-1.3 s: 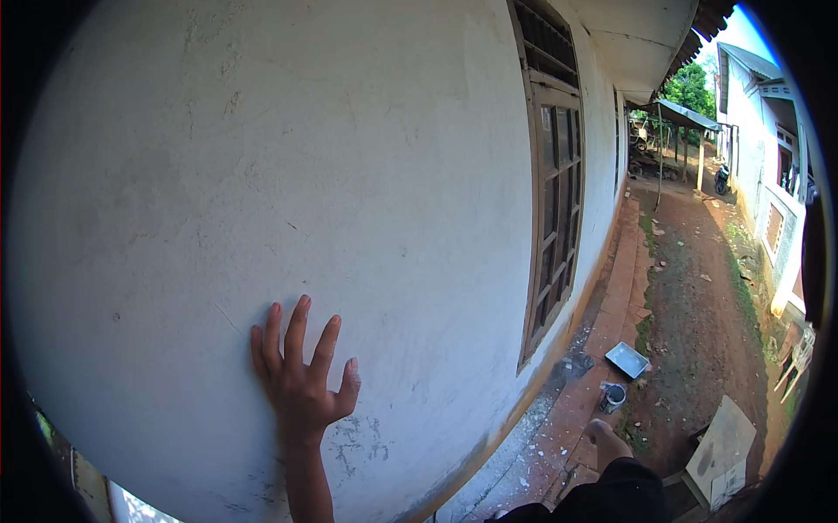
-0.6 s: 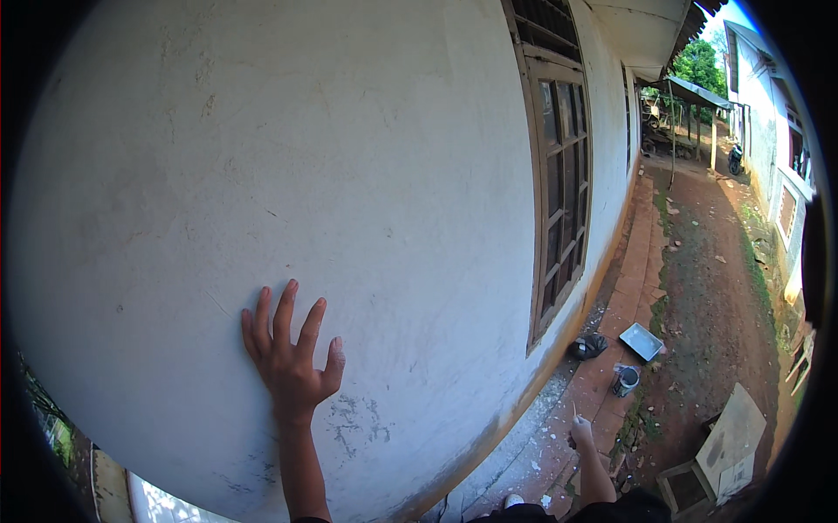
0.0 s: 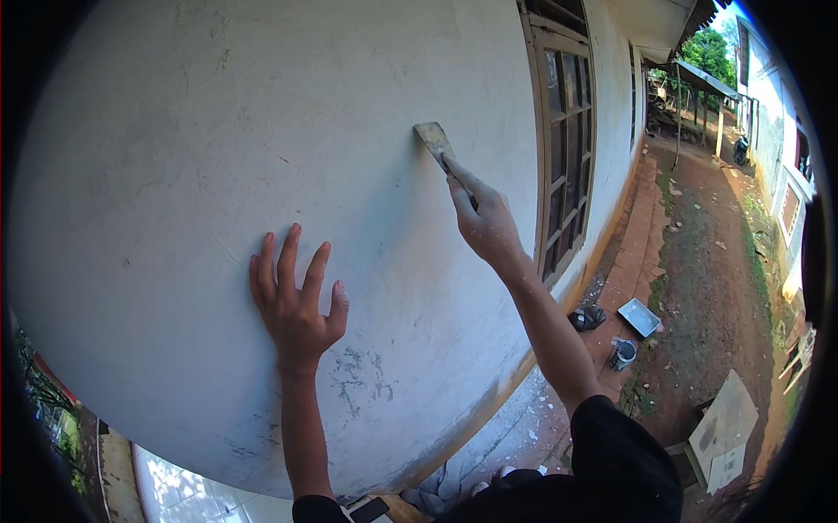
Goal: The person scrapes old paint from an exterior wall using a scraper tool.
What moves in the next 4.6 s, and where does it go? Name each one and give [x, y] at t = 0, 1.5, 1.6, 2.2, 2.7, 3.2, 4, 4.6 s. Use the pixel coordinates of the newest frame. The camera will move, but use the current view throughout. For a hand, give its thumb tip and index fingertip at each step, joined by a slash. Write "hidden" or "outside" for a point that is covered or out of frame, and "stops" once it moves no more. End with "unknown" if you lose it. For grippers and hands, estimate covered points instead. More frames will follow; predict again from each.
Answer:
metal paint scraper: [443, 154] [426, 70] [427, 76] [409, 115] [464, 51] [475, 58] [477, 64] [483, 65]
left hand: [332, 281]/[322, 249] [291, 310]/[278, 277] [293, 310]/[279, 277] [294, 311]/[280, 279] [303, 312]/[288, 280] [300, 320]/[280, 288] unknown
right hand: [458, 181]/[452, 159] [435, 97]/[427, 83] [438, 95]/[429, 81] [415, 135]/[417, 120] [468, 63]/[463, 61] [478, 76]/[484, 65] [480, 77]/[481, 64] [487, 85]/[487, 72]

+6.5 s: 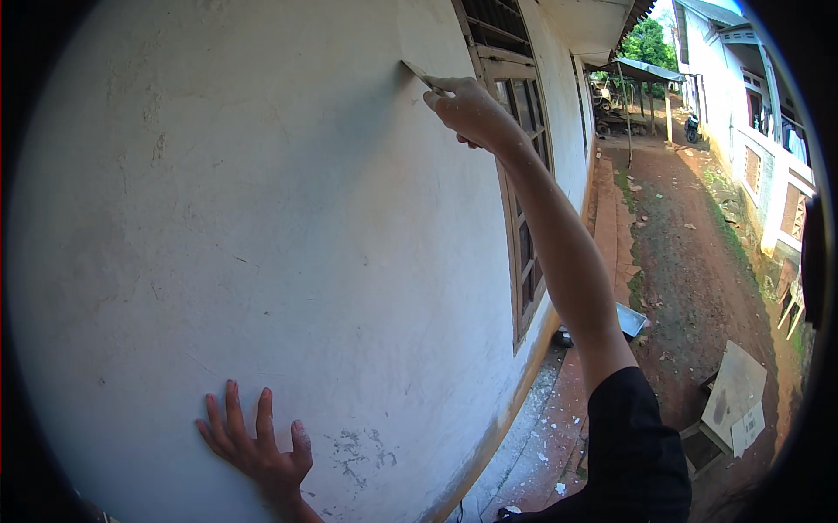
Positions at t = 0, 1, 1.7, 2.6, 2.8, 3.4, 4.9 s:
metal paint scraper: [427, 81] [427, 74] [417, 109] [575, 468] [573, 465] [497, 243] [362, 214]
right hand: [434, 104]/[432, 94] [431, 91]/[429, 84] [425, 122]/[421, 106] [579, 446]/[583, 454] [571, 471]/[577, 475] [499, 261]/[490, 242] [388, 263]/[377, 240]

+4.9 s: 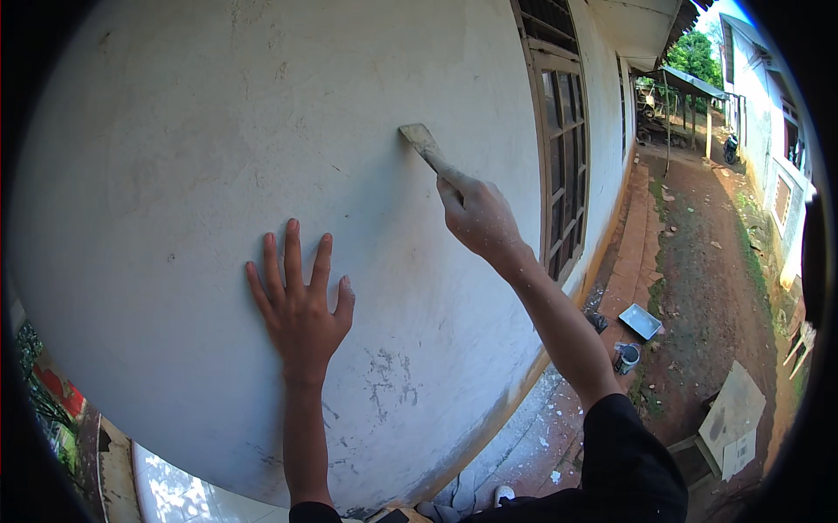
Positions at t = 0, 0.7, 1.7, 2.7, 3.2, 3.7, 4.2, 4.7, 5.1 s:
metal paint scraper: [431, 156] [412, 184] [433, 154] [590, 326] [635, 432] [600, 415] [590, 431] [565, 422] [505, 346]
left hand: [337, 281]/[327, 237] [337, 282]/[328, 239] [334, 281]/[323, 239] [337, 271]/[331, 232] [323, 284]/[321, 253] [376, 390]/[379, 368] [360, 418]/[361, 396] [342, 412]/[340, 387] [304, 328]/[270, 294]
right hand: [448, 197]/[440, 179] [433, 221]/[418, 186] [449, 185]/[438, 166] [597, 347]/[592, 357] [625, 431]/[624, 438] [617, 393]/[614, 401] [585, 428]/[584, 432] [564, 418]/[561, 415] [512, 350]/[499, 346]

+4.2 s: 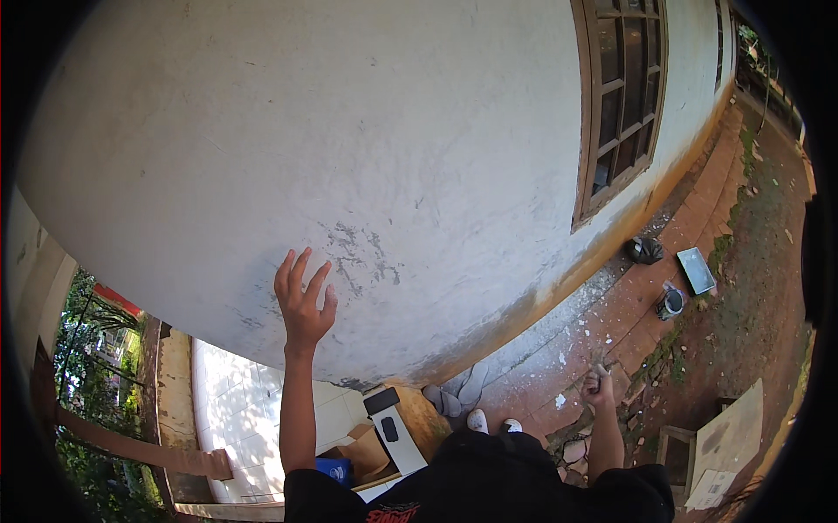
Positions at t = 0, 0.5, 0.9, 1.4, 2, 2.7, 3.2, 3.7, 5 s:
metal paint scraper: [597, 373] [575, 351] [506, 243] [452, 215] [298, 165] [300, 170] [306, 171] [353, 179] [335, 95]
left hand: [325, 290]/[326, 268] [307, 283]/[304, 258] [271, 203]/[234, 177] [277, 191]/[254, 158] [252, 196]/[227, 164] [254, 196]/[231, 164] stops
right hand: [593, 366]/[591, 370] [574, 345]/[574, 340] [510, 250]/[502, 241] [457, 247]/[453, 215] [301, 208]/[306, 165] [297, 205]/[313, 169] [300, 199]/[317, 162] [352, 199]/[369, 160] [332, 114]/[347, 76]

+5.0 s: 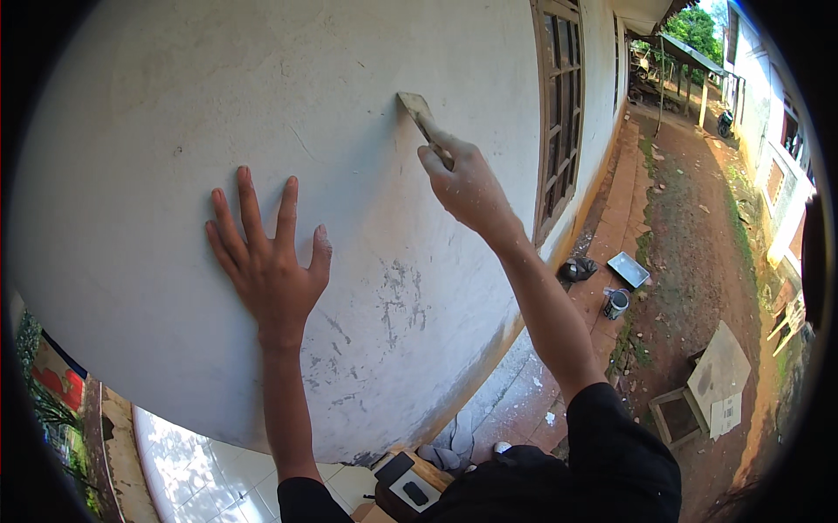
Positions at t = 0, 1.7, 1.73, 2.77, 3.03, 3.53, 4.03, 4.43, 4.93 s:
metal paint scraper: [424, 124] outside outside [461, 46] outside [535, 64] [566, 164] [576, 220] [498, 11]
right hand: [429, 139]/[429, 110] outside outside [464, 54]/[457, 39] outside outside [587, 301]/[589, 309] [578, 219]/[571, 218] [505, 28]/[501, 16]

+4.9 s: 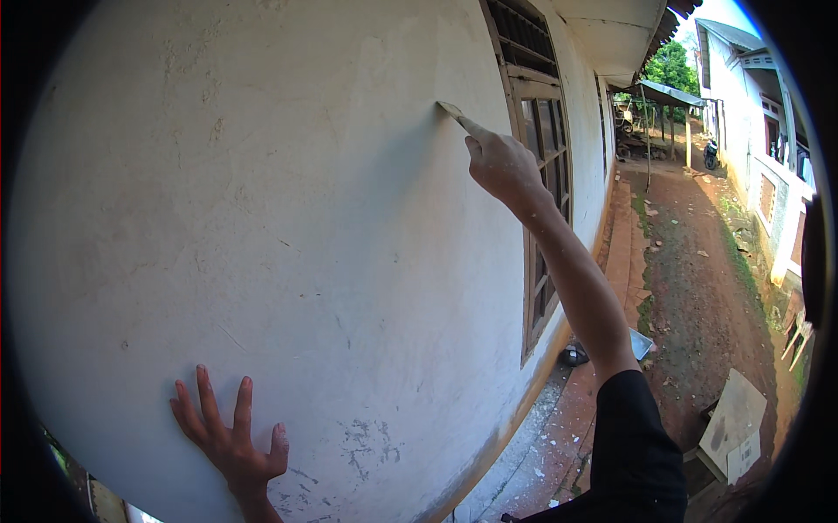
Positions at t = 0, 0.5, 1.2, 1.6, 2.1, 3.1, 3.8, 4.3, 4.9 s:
metal paint scraper: [462, 120] [460, 107] [466, 47] [464, 118] [465, 122] [463, 145] [458, 59] [452, 74] [451, 85]
left hand: [270, 425]/[239, 384] [267, 460]/[233, 423] [280, 467]/[250, 433] [284, 472]/[253, 437] [285, 472]/[256, 438] [285, 454]/[250, 419] [281, 422]/[246, 395] [272, 423]/[231, 395] [275, 430]/[237, 399]
right hand: [471, 143]/[467, 125] [471, 124]/[463, 108] [474, 57]/[467, 46] [479, 137]/[470, 119] [481, 143]/[472, 124] [478, 164]/[465, 141] [469, 78]/[465, 69] [466, 91]/[464, 79] [465, 104]/[459, 88]

